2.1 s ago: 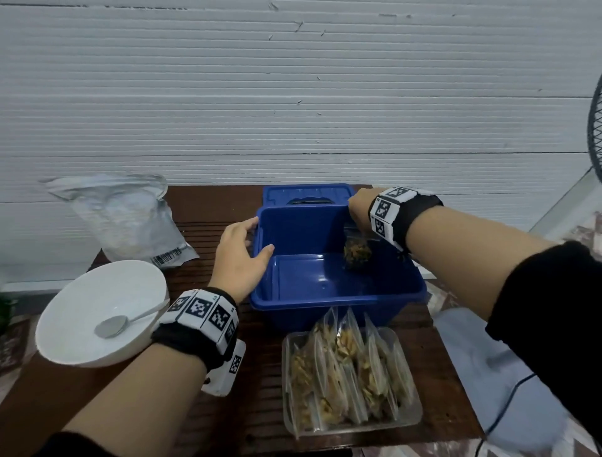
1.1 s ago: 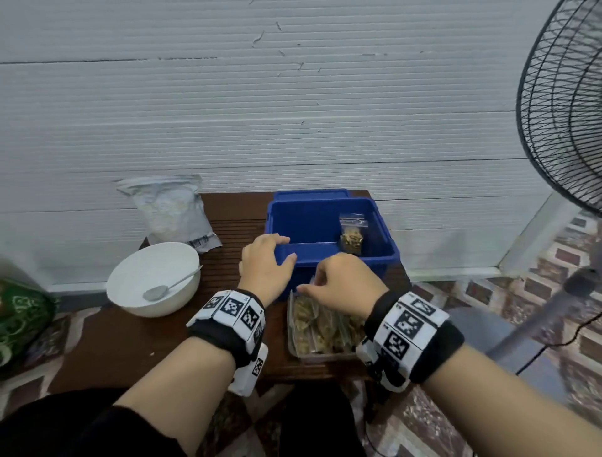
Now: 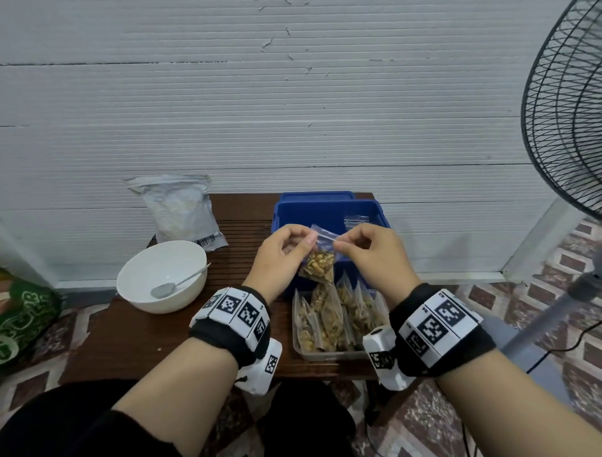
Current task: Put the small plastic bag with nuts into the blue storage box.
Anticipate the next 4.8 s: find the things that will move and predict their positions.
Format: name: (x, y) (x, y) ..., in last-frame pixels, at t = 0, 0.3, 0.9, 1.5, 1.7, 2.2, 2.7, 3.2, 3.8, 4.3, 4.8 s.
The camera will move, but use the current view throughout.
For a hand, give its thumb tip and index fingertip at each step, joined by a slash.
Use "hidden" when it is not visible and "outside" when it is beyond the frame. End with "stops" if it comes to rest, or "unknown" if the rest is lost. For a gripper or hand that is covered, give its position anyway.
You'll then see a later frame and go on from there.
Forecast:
small zip bag of nuts: (320, 259) (323, 258) (328, 251) (340, 254) (353, 226) (358, 230) (354, 234) (354, 241) (357, 237) stops
left hand: (313, 238)/(317, 239) (319, 236)/(322, 238) (322, 233)/(323, 234) (332, 232)/(331, 231) (312, 218)/(318, 217) (277, 218)/(273, 212) (282, 222)/(275, 211) (283, 223)/(274, 212) (285, 232)/(272, 220) (319, 280)/(328, 268) (314, 270)/(320, 278)
right hand: (335, 243)/(335, 247) (338, 244)/(341, 247) (336, 236)/(339, 237) (343, 232)/(346, 235) (359, 206)/(361, 210) (367, 218)/(364, 215) (360, 230)/(359, 229) (368, 228)/(366, 221) (315, 255)/(345, 264) (328, 301)/(346, 312) (338, 283)/(340, 288)

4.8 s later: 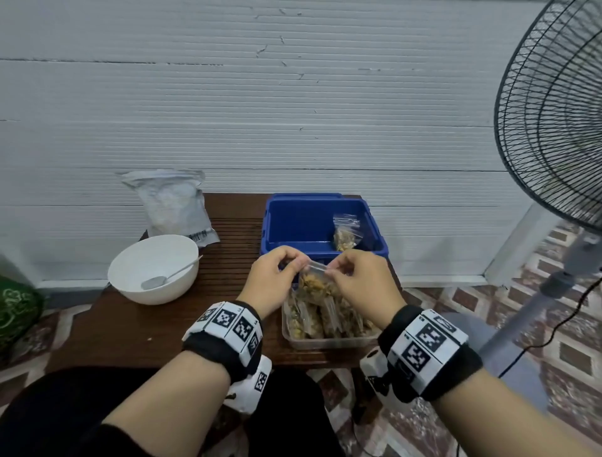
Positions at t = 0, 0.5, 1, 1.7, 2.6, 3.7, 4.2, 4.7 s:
small zip bag of nuts: (314, 284) (313, 279) (317, 277) (319, 279) (349, 212) (340, 233) (342, 231) (347, 229)
left hand: (303, 258)/(308, 265) (306, 258)/(309, 262) (305, 257)/(310, 261) (313, 262)/(316, 260) (256, 230)/(264, 234) (271, 225)/(261, 215) (276, 228)/(260, 216) (355, 279)/(333, 288)
right hand: (326, 270)/(327, 275) (328, 263)/(330, 267) (332, 266)/(331, 269) (329, 265)/(329, 267) (352, 195)/(347, 197) (343, 228)/(343, 224) (335, 228)/(337, 225) (336, 257)/(339, 261)

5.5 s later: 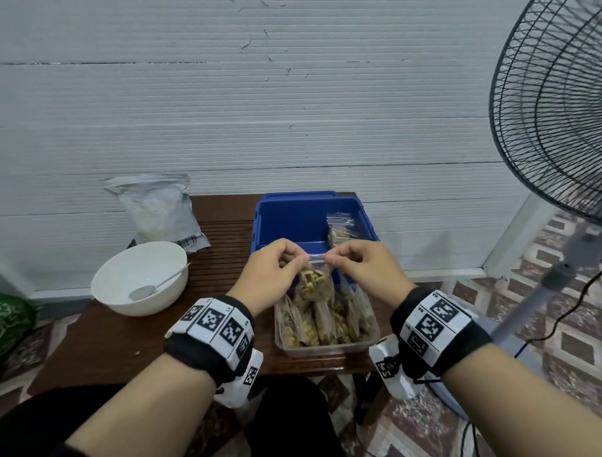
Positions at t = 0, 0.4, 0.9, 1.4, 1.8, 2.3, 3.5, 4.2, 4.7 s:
small zip bag of nuts: (313, 280) (315, 280) (306, 277) (307, 278) (311, 283) (311, 276) (340, 239) stops
left hand: (307, 257)/(308, 261) (304, 259)/(304, 258) (297, 256)/(298, 259) (297, 258)/(297, 262) (305, 265)/(305, 266) (302, 259)/(290, 248) (261, 233)/(253, 221) (279, 242)/(264, 230) (337, 277)/(336, 269)
right hand: (324, 257)/(325, 262) (326, 257)/(327, 265) (321, 263)/(321, 264) (317, 263)/(318, 265) (316, 266)/(317, 270) (314, 262)/(315, 267) (347, 242)/(347, 243) (333, 239)/(333, 243) (352, 297)/(366, 294)

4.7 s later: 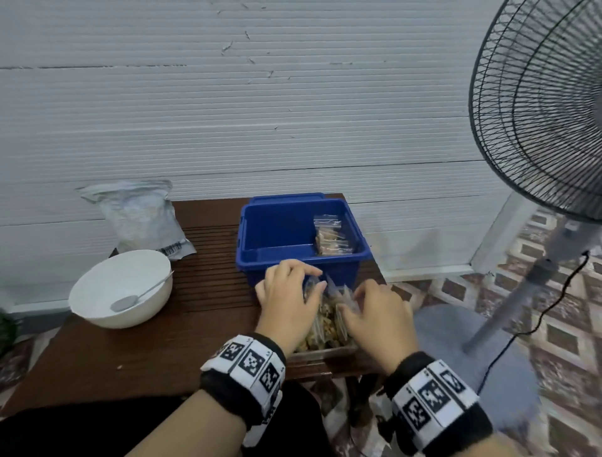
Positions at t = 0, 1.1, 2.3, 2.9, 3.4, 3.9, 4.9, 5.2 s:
small zip bag of nuts: (339, 303) (337, 298) (321, 289) (317, 285) (344, 240) (333, 238) (326, 242) (327, 242)
left hand: (323, 281)/(323, 272) (326, 284)/(328, 270) (318, 277)/(318, 274) (309, 271)/(309, 272) (266, 236)/(274, 235) (244, 220)/(242, 211) (249, 228)/(241, 215) (246, 227)/(241, 217)
right hand: (340, 301)/(354, 297) (355, 288)/(363, 279) (336, 276)/(336, 279) (332, 274)/(333, 274) (351, 217)/(350, 221) (339, 223)/(334, 224) (333, 255)/(334, 253) (313, 233)/(319, 236)

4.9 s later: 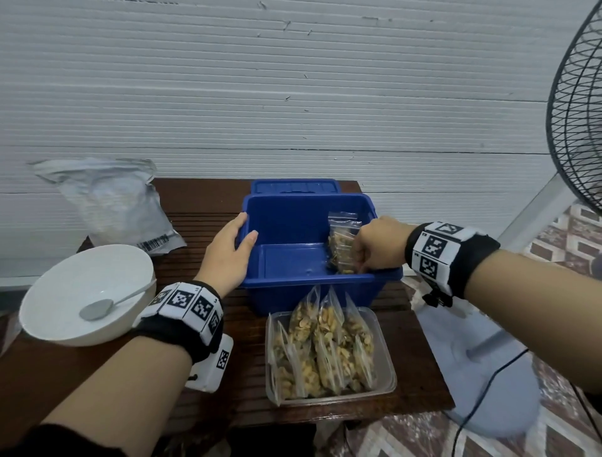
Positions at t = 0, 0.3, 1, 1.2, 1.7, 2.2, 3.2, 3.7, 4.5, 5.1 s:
small zip bag of nuts: (303, 318) (303, 318) (306, 318) (308, 316) (305, 314) (306, 318) (320, 295) (317, 221) (308, 235) (307, 235)
left hand: (254, 232)/(243, 212) (251, 232)/(244, 217) (277, 284)/(274, 267) (301, 316)/(296, 306) (291, 308)/(293, 311) (295, 308)/(299, 316) (281, 280)/(287, 282) (245, 226)/(235, 216) (248, 228)/(241, 206) (249, 231)/(241, 213)
right hand: (355, 272)/(355, 269) (336, 247)/(342, 251) (314, 311)/(310, 313) (314, 298)/(310, 300) (326, 305)/(323, 303) (323, 311)/(324, 316) (325, 275)/(327, 285) (317, 206)/(316, 204) (312, 215)/(308, 222) (311, 213)/(318, 207)

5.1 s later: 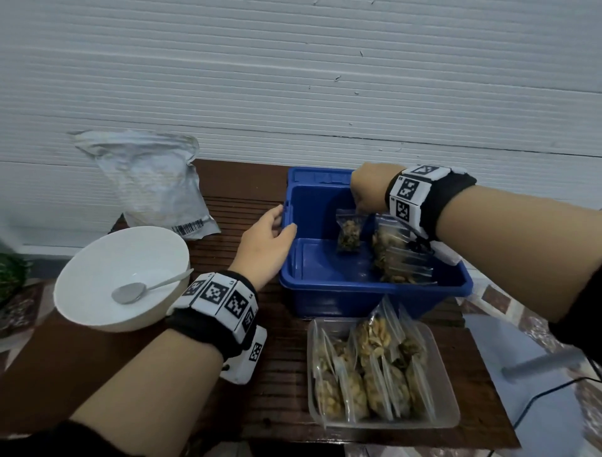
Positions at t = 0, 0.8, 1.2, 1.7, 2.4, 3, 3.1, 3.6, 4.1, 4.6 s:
small zip bag of nuts: (378, 330) (377, 330) (374, 327) (365, 327) (377, 335) (371, 334) (373, 336) (403, 259) (363, 230) (353, 240)
left hand: (294, 225)/(285, 204) (334, 288)/(293, 248) (333, 302)/(299, 257) (361, 319)/(372, 322) (379, 331)/(386, 335) (376, 333)/(387, 343) (380, 334)/(388, 344) (322, 250)/(333, 253) (297, 227)/(282, 213) (296, 233)/(286, 215)
right hand: (361, 210)/(368, 204) (389, 339)/(412, 341) (389, 341)/(396, 351) (400, 340)/(408, 353) (411, 333)/(417, 344) (399, 337)/(405, 343) (401, 335)/(407, 347) (427, 238)/(426, 246) (366, 217)/(365, 217) (364, 222)/(359, 230)

